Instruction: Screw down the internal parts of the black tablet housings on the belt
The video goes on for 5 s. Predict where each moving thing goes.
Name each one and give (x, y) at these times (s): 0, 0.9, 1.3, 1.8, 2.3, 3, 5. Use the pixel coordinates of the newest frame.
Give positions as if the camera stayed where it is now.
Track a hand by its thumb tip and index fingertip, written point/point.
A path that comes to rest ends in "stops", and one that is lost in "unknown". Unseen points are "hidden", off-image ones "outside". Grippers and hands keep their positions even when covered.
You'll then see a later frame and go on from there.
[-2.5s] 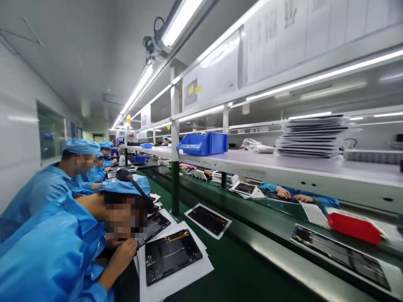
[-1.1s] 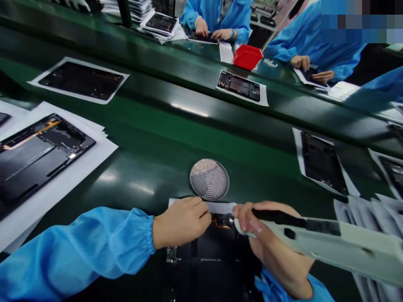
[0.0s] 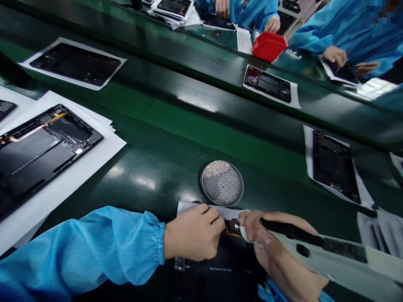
pale green electric screwdriver: (324, 256) (336, 256) (313, 203) (310, 203) (306, 201) (325, 260) hidden
black tablet housing on white sheet: (217, 268) (217, 265) (210, 262) (211, 264) (211, 264) (210, 268) (228, 266)
left hand: (219, 234)/(211, 232) (221, 236)/(218, 230) (222, 234)/(220, 228) (223, 234)/(223, 226) (223, 233)/(222, 226) (220, 230)/(213, 226) (200, 220)/(205, 215)
right hand: (258, 230)/(270, 218) (269, 225)/(280, 212) (247, 187)/(256, 175) (243, 188)/(251, 179) (243, 188)/(252, 180) (249, 228)/(257, 216) unknown

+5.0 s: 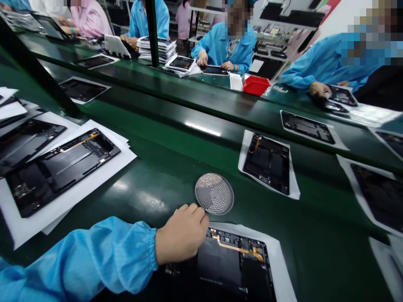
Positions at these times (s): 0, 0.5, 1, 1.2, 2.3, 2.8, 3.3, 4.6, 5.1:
black tablet housing on white sheet: (217, 273) (217, 275) (229, 267) (232, 267) (178, 116) stops
black tablet housing on white sheet: (267, 162) (267, 162) (267, 162) (267, 162) (267, 162) (267, 162) hidden (257, 145) (372, 179)

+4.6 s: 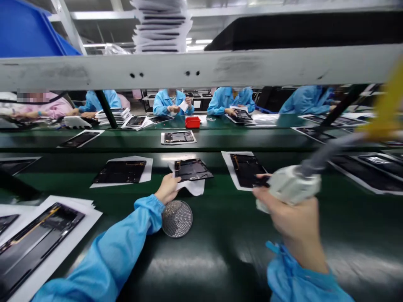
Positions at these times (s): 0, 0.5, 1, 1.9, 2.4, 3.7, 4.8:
pale green electric screwdriver: (286, 186) (291, 197) (298, 212) (191, 206) (189, 207) (189, 242) (187, 247)
black tablet housing on white sheet: (192, 169) (235, 171) outside outside outside outside outside
left hand: (184, 172)/(184, 173) (218, 193)/(218, 183) (157, 283)/(178, 273) (171, 275)/(171, 282) (172, 276)/(172, 281) (175, 268)/(173, 275) (174, 281)/(172, 285)

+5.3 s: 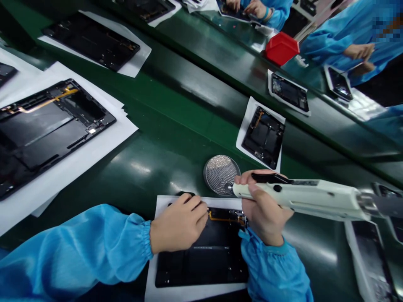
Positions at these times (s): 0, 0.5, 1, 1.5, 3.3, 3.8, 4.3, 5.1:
pale green electric screwdriver: (302, 197) (298, 196) (296, 193) (329, 233) outside outside (380, 201) (332, 168)
black tablet housing on white sheet: (201, 247) (202, 249) (203, 248) (203, 249) (208, 243) (180, 113) (182, 53) (182, 53)
black tablet housing on white sheet: (263, 137) (263, 137) (263, 137) (263, 137) (263, 137) (263, 137) (220, 107) (243, 105)
left hand: (205, 221)/(207, 213) (207, 223)/(209, 213) (206, 222)/(208, 212) (207, 220)/(204, 214) (179, 203)/(189, 198) (163, 63)/(166, 75) (177, 114)/(176, 108) unknown
right hand: (251, 184)/(260, 175) (248, 183)/(257, 174) (245, 180)/(254, 176) (262, 211)/(271, 197) (367, 204)/(389, 205) unknown

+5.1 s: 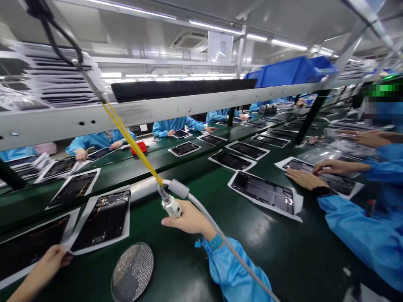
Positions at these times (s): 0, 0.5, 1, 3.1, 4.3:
pale green electric screwdriver: (171, 206) (189, 191) hidden (206, 169) (145, 245)
black tablet housing on white sheet: (123, 209) (125, 203) outside outside outside
right hand: (163, 221)/(168, 214) (178, 201)/(184, 199) unknown

